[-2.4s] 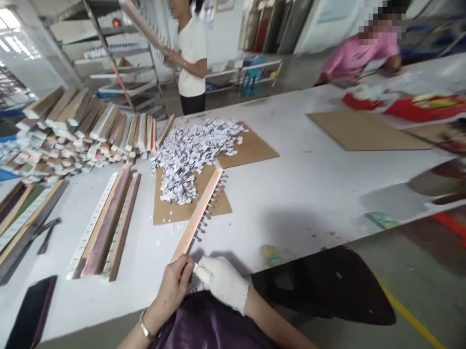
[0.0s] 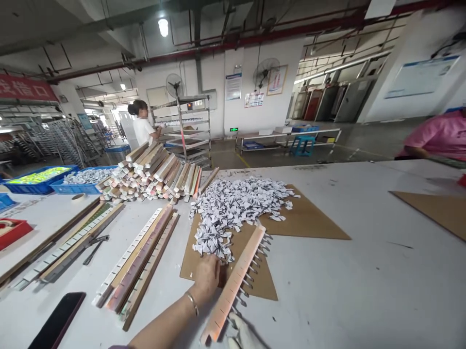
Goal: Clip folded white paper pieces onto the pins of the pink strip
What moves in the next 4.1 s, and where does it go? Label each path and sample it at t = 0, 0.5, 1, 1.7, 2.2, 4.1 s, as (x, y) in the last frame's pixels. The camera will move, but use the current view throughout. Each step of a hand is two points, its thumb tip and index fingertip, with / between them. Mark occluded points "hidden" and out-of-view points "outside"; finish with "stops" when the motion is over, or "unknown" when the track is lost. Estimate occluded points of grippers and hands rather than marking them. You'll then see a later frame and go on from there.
pink slotted strip lined with white pieces: hidden (239, 277) (243, 269) (244, 268) (245, 270) hidden
left hand: (217, 264)/(220, 269) (220, 328)/(216, 333) (225, 336)/(225, 323) (219, 333)/(217, 324) (221, 346)/(218, 315) unknown

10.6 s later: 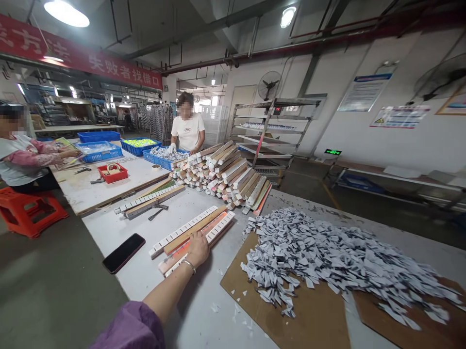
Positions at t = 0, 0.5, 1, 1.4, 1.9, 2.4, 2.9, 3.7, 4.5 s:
pink and white slotted strip: (202, 241) (202, 242) (234, 259) (258, 333) (252, 339) outside outside outside (236, 348)
folded white paper piece: hidden hidden hidden hidden hidden (278, 341) outside outside hidden
left hand: (207, 245)/(205, 240) (208, 245)/(205, 241) (228, 274)/(228, 268) outside/(253, 319) (271, 280)/(273, 282) (290, 347)/(276, 340) outside outside outside/(283, 344)

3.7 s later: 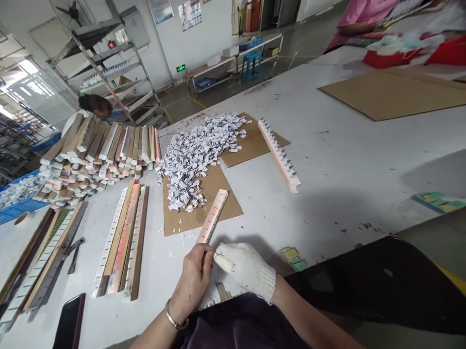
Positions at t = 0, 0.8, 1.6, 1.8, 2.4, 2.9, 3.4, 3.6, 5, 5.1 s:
pink and white slotted strip: (202, 242) (194, 273) (195, 275) (196, 270) (195, 259) (193, 265) (196, 261) (197, 259) (198, 255) (197, 255)
folded white paper piece: (215, 253) hidden (224, 225) (226, 221) (227, 211) (226, 217) stops
folded white paper piece: hidden hidden hidden hidden (190, 200) (211, 245) (218, 256) (218, 248) hidden hidden
left hand: (213, 254)/(212, 259) (212, 239)/(211, 233) (212, 247)/(210, 243) (215, 240)/(213, 229) (193, 201)/(195, 202) (209, 247)/(206, 254) (216, 255)/(213, 262) (214, 242)/(217, 248) unknown

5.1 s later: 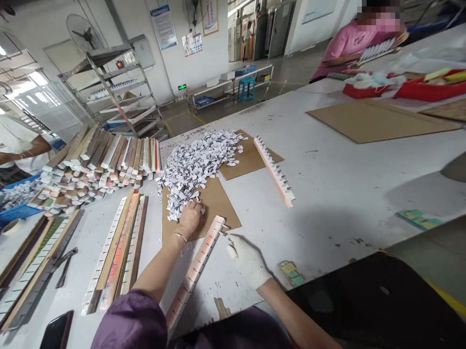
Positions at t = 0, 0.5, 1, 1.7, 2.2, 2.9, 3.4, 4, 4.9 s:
pink and white slotted strip: (196, 269) (186, 292) (198, 272) (194, 276) (195, 276) (198, 264) (198, 266) (198, 267) (196, 272)
folded white paper piece: hidden (211, 256) (217, 264) (222, 238) (224, 235) hidden hidden hidden hidden
folded white paper piece: hidden hidden hidden hidden hidden hidden (216, 243) (217, 248) (223, 235)
left hand: (198, 211)/(203, 213) (213, 260)/(207, 263) (214, 262)/(213, 269) (215, 250)/(213, 240) (214, 250)/(212, 241) (202, 213)/(202, 212) (215, 241)/(214, 249) (212, 250)/(208, 244) (214, 247)/(210, 236)
right hand: (232, 246)/(228, 238) (216, 263)/(211, 262) (222, 271)/(225, 278) (228, 248)/(227, 249) (223, 245)/(223, 247) (229, 252)/(223, 241) (217, 246)/(214, 245) (223, 255)/(225, 262) (223, 245)/(222, 245)

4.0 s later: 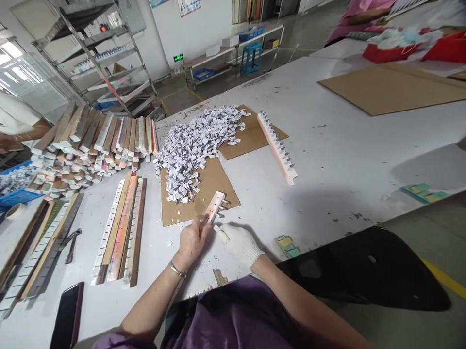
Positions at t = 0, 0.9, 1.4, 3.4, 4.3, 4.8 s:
folded white paper piece: (215, 226) (221, 213) hidden hidden hidden hidden
folded white paper piece: hidden hidden hidden hidden (217, 247) (219, 257)
left hand: (210, 228)/(206, 222) (212, 225)/(208, 215) (198, 190)/(202, 191) (211, 230)/(208, 223) (212, 247)/(215, 250) (214, 264)/(213, 265)
right hand: (221, 232)/(222, 238) (220, 223)/(219, 222) (225, 224)/(220, 211) (222, 229)/(224, 226) (228, 249)/(232, 257) (228, 264)/(231, 270)

